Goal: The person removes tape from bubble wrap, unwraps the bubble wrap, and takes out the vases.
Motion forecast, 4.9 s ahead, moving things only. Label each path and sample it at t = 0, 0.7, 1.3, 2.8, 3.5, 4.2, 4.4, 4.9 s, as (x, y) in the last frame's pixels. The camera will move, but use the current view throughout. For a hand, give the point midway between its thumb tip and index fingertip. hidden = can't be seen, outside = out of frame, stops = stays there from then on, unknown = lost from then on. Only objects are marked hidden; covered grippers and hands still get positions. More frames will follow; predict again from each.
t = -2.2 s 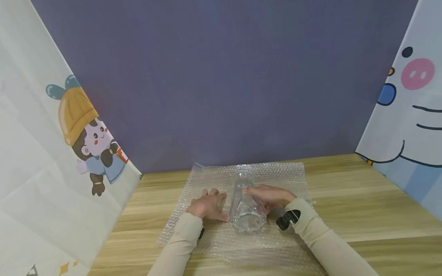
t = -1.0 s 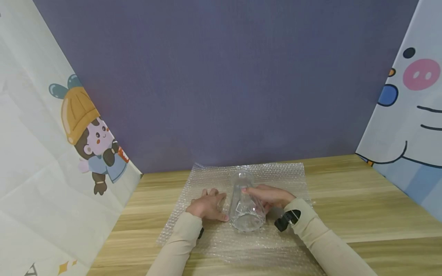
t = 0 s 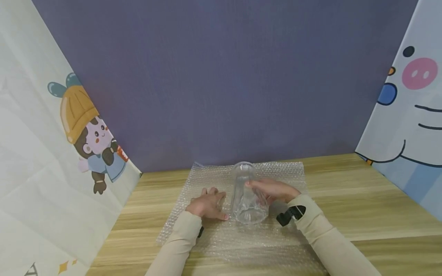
clear glass vase: (248, 195) (250, 191) (251, 186) (254, 181) (256, 179) (258, 179) stops
right hand: (250, 188) (252, 186) (254, 183) (256, 176) (258, 175) stops

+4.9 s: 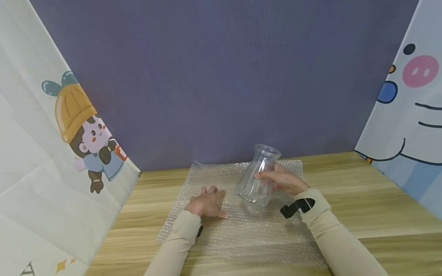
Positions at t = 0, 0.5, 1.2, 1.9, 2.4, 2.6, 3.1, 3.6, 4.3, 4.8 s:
clear glass vase: (259, 176) (262, 173) (268, 169) (276, 162) (283, 158) (285, 158) (290, 155) (295, 154) (299, 152) (302, 152)
right hand: (260, 174) (264, 171) (271, 164) (278, 157) (285, 152) (288, 151) (293, 149) (297, 149) (301, 146) (303, 146)

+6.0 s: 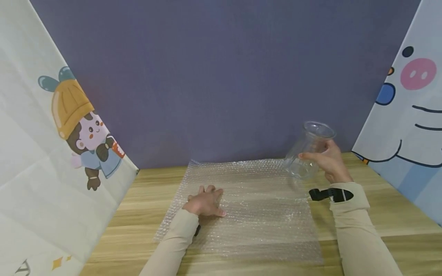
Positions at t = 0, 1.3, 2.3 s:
clear glass vase: (308, 152) (316, 155) (321, 161)
right hand: (310, 147) (315, 151) (324, 155)

